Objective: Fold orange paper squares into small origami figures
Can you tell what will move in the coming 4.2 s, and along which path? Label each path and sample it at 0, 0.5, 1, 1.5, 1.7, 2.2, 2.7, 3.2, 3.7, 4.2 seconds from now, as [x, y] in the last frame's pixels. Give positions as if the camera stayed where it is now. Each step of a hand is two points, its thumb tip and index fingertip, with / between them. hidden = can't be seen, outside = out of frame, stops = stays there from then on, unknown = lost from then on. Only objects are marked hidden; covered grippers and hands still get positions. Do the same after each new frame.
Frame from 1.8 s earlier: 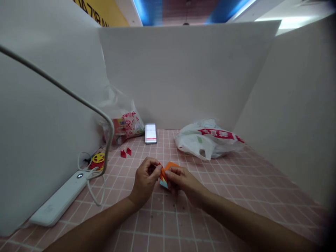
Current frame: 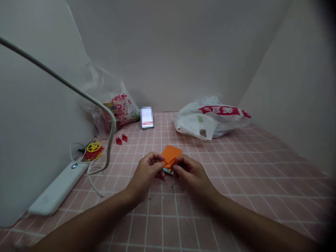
left hand: [167, 163]/[164, 160] [171, 165]/[169, 165] [171, 166]/[170, 167] [172, 165]/[169, 165] [172, 165]/[169, 165] [173, 165]/[168, 166] stops

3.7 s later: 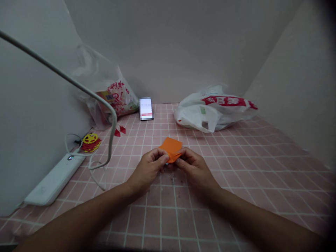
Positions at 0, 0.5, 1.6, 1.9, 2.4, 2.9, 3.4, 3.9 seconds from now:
right hand: [174, 158]/[175, 158] [175, 155]/[174, 158] [177, 152]/[179, 160] [177, 153]/[178, 161] [178, 160]/[176, 161] [177, 161]/[174, 166] [174, 159]/[178, 168] [175, 160]/[176, 163]

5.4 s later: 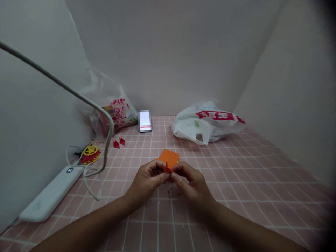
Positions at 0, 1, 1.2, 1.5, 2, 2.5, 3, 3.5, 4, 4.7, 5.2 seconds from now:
folded orange origami paper: [168, 169] [168, 172] [168, 173] [168, 174] [170, 175] [170, 180] [172, 176] [169, 178] [170, 173] [170, 172] [165, 174]
left hand: [172, 174]/[168, 171] [167, 169]/[165, 171] [167, 169]/[165, 171] [167, 168]/[165, 173] [170, 175]/[167, 169] [171, 179]/[169, 172] [173, 176]/[172, 173] [171, 175]/[169, 180] [171, 171]/[165, 177] [168, 169]/[168, 175] [168, 168]/[163, 175]
right hand: [172, 175]/[171, 177] [170, 172]/[172, 179] [170, 172]/[171, 179] [170, 171]/[172, 175] [171, 170]/[173, 175] [170, 172]/[174, 176] [171, 168]/[177, 175] [168, 170]/[175, 180] [174, 163]/[174, 174] [174, 167]/[179, 180] [170, 176]/[164, 175]

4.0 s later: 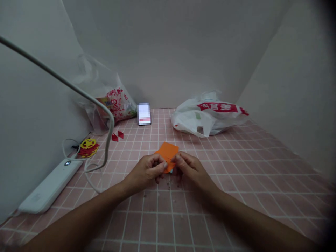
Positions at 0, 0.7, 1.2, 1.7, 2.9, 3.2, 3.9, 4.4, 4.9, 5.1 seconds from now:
left hand: [170, 163]/[164, 170] [168, 162]/[167, 167] [167, 160]/[162, 168] [169, 161]/[166, 169] [168, 165]/[167, 160] [168, 165]/[165, 155] [166, 166]/[168, 156] [165, 164]/[167, 158] [170, 170]/[168, 165] [167, 160]/[169, 164]
right hand: [174, 155]/[174, 167] [173, 159]/[179, 172] [170, 169]/[164, 168] [171, 167]/[168, 171] [173, 164]/[172, 162] [173, 164]/[172, 163] [173, 160]/[171, 165] [173, 160]/[172, 168] [169, 163]/[171, 168] [170, 162]/[175, 168]

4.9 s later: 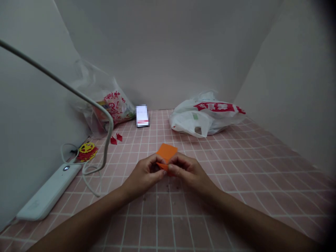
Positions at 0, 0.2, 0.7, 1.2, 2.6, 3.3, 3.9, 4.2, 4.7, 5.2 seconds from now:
left hand: [168, 172]/[166, 167] [165, 162]/[167, 165] [165, 163]/[161, 169] [162, 159]/[160, 173] [168, 164]/[171, 162] [162, 166]/[163, 167] [160, 169]/[163, 171] [159, 170]/[161, 175] [162, 170]/[164, 170] [164, 167]/[163, 166]
right hand: [167, 165]/[169, 170] [168, 164]/[173, 170] [162, 171]/[170, 175] [162, 171]/[169, 180] [169, 162]/[167, 173] [170, 164]/[169, 168] [171, 172]/[167, 163] [169, 173]/[166, 165] [169, 173]/[167, 166] [170, 170]/[168, 165]

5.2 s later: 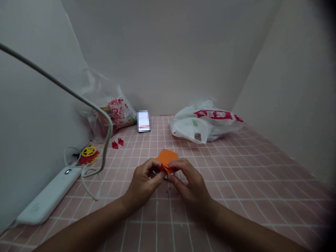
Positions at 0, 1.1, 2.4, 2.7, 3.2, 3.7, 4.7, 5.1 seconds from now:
left hand: [165, 172]/[164, 171] [167, 169]/[164, 174] [166, 168]/[166, 174] [165, 167]/[164, 176] [165, 167]/[163, 177] [164, 169]/[162, 179] stops
right hand: [170, 175]/[169, 170] [169, 170]/[170, 182] [170, 170]/[169, 174] [171, 171]/[170, 174] [171, 171]/[171, 177] [169, 171]/[169, 178] [171, 166]/[174, 182] [168, 170]/[174, 180]

